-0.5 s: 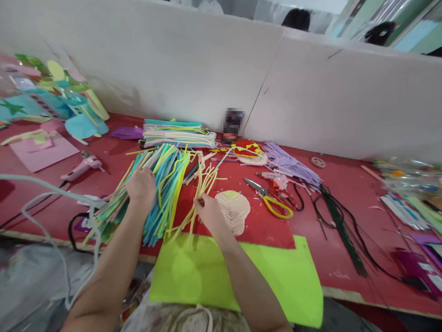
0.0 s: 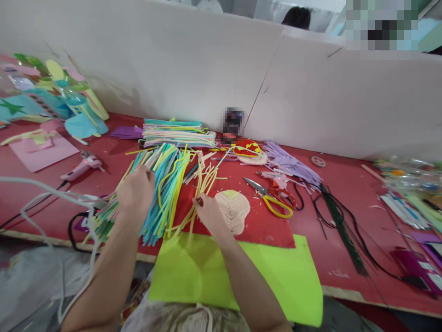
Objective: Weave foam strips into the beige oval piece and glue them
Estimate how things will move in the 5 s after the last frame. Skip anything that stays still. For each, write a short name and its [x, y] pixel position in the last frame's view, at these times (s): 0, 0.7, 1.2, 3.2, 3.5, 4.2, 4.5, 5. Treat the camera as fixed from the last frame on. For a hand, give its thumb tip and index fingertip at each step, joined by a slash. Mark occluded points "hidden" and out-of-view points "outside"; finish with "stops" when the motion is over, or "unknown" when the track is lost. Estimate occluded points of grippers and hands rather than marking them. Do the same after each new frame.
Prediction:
bunch of yellow strips: [195, 207] [192, 197] [183, 196] [195, 201] stops
single pale blue strip: [224, 158] [224, 158] [224, 158] hidden [230, 152] [243, 148] [242, 153] [242, 153]
left hand: [150, 173]/[148, 175] [204, 195]/[197, 189] [182, 196]/[184, 193] unknown
right hand: [194, 199]/[195, 204] [214, 199]/[212, 203] [236, 206]/[234, 208] [264, 192]/[262, 187] [263, 192]/[263, 186] [265, 192]/[264, 189] [265, 192]/[265, 189] [269, 193]/[268, 188]

